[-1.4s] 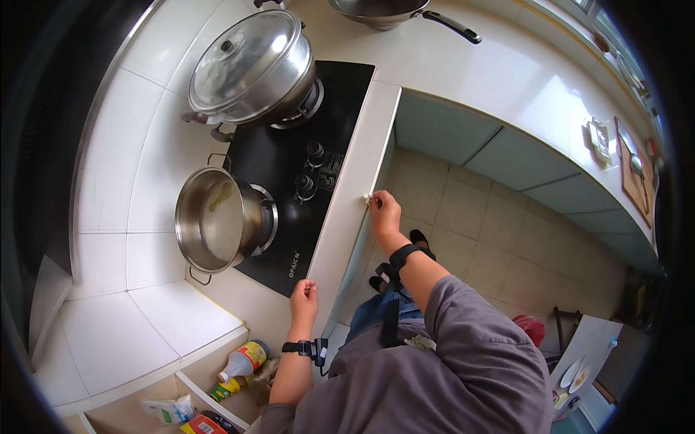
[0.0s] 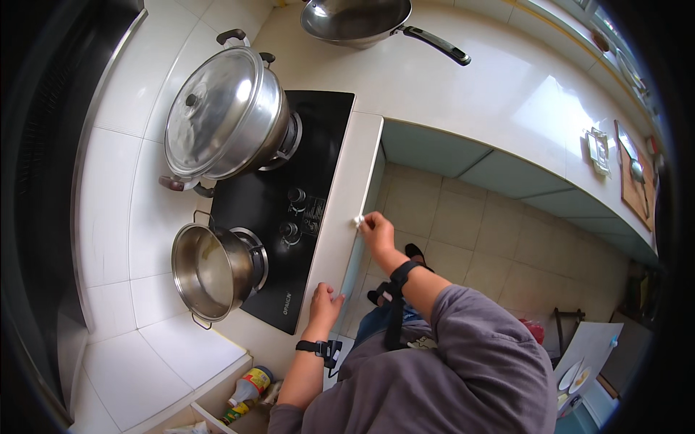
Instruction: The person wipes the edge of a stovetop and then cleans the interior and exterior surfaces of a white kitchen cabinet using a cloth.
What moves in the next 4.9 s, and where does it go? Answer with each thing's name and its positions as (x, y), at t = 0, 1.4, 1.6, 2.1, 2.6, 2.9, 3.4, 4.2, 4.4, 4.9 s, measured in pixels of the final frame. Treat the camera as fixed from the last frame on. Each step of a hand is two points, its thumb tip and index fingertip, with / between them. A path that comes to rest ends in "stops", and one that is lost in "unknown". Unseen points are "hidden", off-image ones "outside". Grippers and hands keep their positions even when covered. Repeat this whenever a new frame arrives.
small crumpled white wipe: (358, 221) (333, 187) (339, 173) (344, 161) (339, 285) (320, 326) (308, 340) hidden hidden hidden
left hand: (343, 297)/(329, 290) (343, 295)/(331, 288) (345, 296)/(333, 289) (348, 296)/(336, 288) (341, 288)/(328, 285) (322, 328)/(317, 325) (313, 343)/(309, 342) (292, 331)/(297, 333) (301, 331)/(302, 331) (292, 332)/(294, 333)
right hand: (360, 223)/(364, 223) (335, 185)/(340, 184) (341, 172)/(346, 172) (347, 160)/(349, 160) (341, 276)/(339, 272) (335, 315)/(331, 316) (362, 252)/(338, 232) (370, 250)/(342, 230) stops

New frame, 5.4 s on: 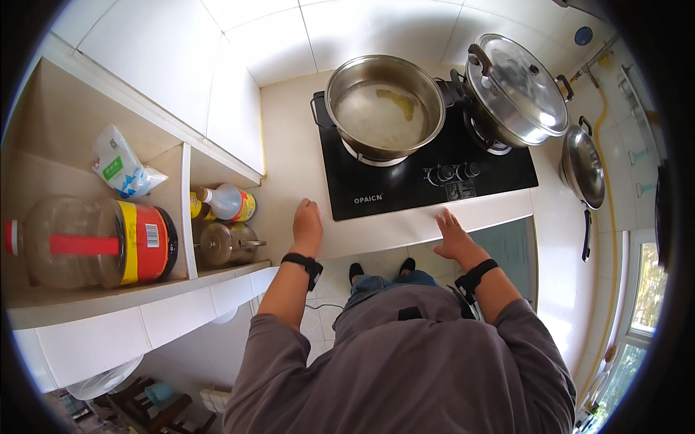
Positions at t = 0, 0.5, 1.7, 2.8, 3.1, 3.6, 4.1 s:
small crumpled white wipe: hidden hidden hidden hidden hidden (290, 239) (270, 196)
left hand: (315, 211)/(317, 214) (318, 216)/(321, 219) (317, 212)/(316, 214) (315, 213)/(315, 215) (317, 232)/(316, 233) (316, 257)/(293, 244) (298, 199)/(271, 198)

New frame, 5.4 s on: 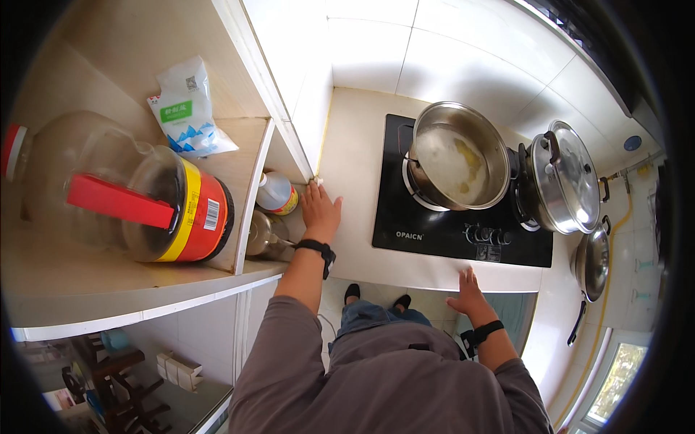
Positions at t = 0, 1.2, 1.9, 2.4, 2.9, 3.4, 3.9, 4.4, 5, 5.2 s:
small crumpled white wipe: (317, 180) (318, 186) (312, 179) (324, 185) (317, 179) (355, 242) (366, 240) (365, 138) (395, 106) (405, 106)
left hand: (341, 200)/(319, 186) (342, 212)/(323, 195) (329, 189)/(319, 180) (340, 205)/(326, 190) (331, 193)/(319, 183) (355, 263)/(355, 246) (362, 255)/(364, 245) (362, 148)/(364, 143) (388, 114)/(394, 111) (397, 116)/(406, 111)

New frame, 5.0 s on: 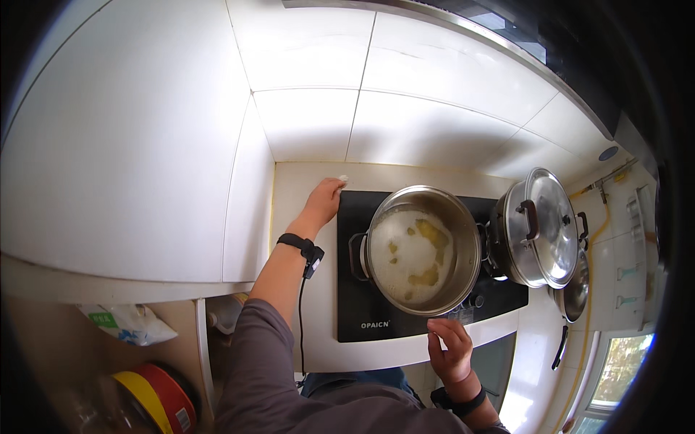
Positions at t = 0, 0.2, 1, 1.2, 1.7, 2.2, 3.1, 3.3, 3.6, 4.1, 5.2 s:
small crumpled white wipe: (343, 178) (355, 173) (342, 186) (325, 165) (349, 187) (362, 216) (330, 181) (334, 201) (334, 248) (330, 335) outside
left hand: (336, 189)/(343, 183) (347, 187)/(356, 179) (337, 193)/(339, 190) (324, 182)/(327, 171) (343, 194)/(349, 192) (357, 223)/(362, 223) (323, 194)/(332, 189) (327, 212)/(333, 210) (326, 255)/(332, 256) (327, 340)/(331, 341) outside
right hand: (432, 332)/(431, 325) (429, 322)/(428, 308) (415, 328)/(418, 309) (412, 335)/(413, 317) (405, 331)/(405, 313) (398, 334)/(396, 317) (408, 341)/(408, 325) (408, 343)/(409, 327) (411, 360)/(411, 348) (443, 389)/(446, 381) outside

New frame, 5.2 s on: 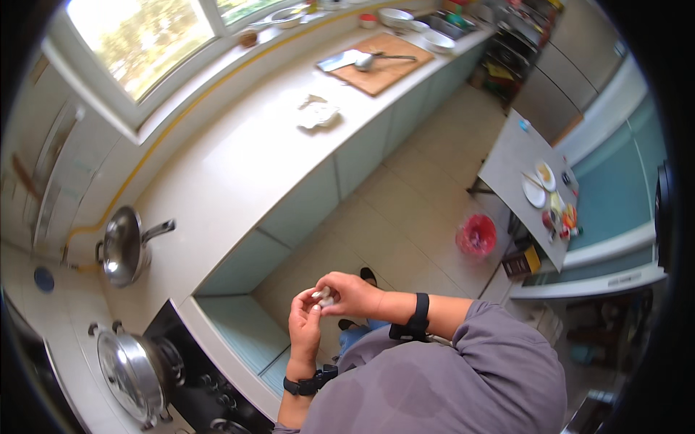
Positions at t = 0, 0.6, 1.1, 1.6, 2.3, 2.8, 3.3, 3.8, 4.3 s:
small crumpled white wipe: (324, 297) (500, 231) hidden hidden hidden hidden hidden hidden hidden
wet wipe pack with flip lid: (317, 114) (317, 114) (317, 114) (317, 114) (309, 120) stops
left hand: (318, 305)/(315, 291) (382, 217)/(385, 215) (367, 177)/(369, 177) (311, 145)/(312, 145) (306, 137)/(306, 138) (317, 137)/(317, 140) (325, 140)/(323, 143) (326, 141)/(319, 143) (327, 139)/(315, 139)
right hand: (325, 311)/(322, 292) (501, 229)/(504, 226) (499, 207)/(498, 209) (378, 125)/(375, 124) (319, 123)/(310, 117) (323, 124)/(322, 125) (319, 131)/(318, 132) (318, 133)/(317, 133) (312, 124)/(313, 125)

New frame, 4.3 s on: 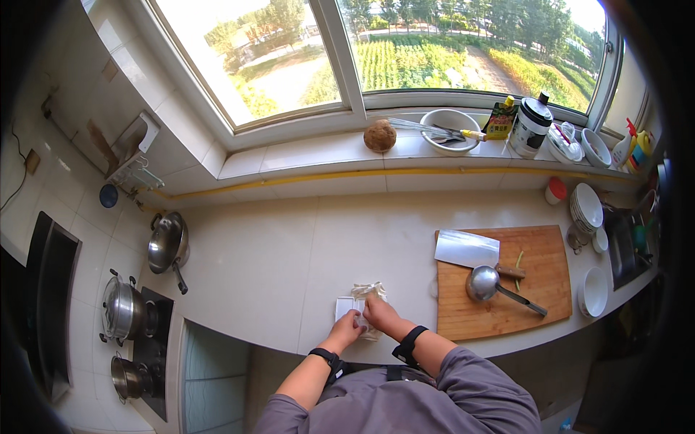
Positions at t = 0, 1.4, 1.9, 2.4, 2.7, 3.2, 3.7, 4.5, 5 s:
flat white wet wipe: (363, 319) (269, 324) (288, 322) (273, 319) (243, 312) (217, 309) (257, 314) (277, 312) (216, 307)
left hand: (365, 328)/(360, 315) (276, 338)/(272, 329) (307, 340)/(290, 320) (291, 336)/(278, 317) (260, 324)/(246, 309) (235, 313)/(220, 304) (274, 331)/(263, 313) (289, 329)/(279, 310) (230, 310)/(217, 302)
right hand: (366, 305)/(368, 305) (318, 328)/(315, 328) (333, 326)/(332, 327) (327, 323)/(326, 323) (320, 324)/(319, 324) (299, 325)/(299, 325) (273, 333)/(269, 318) (300, 336)/(291, 316) (300, 338)/(290, 318)

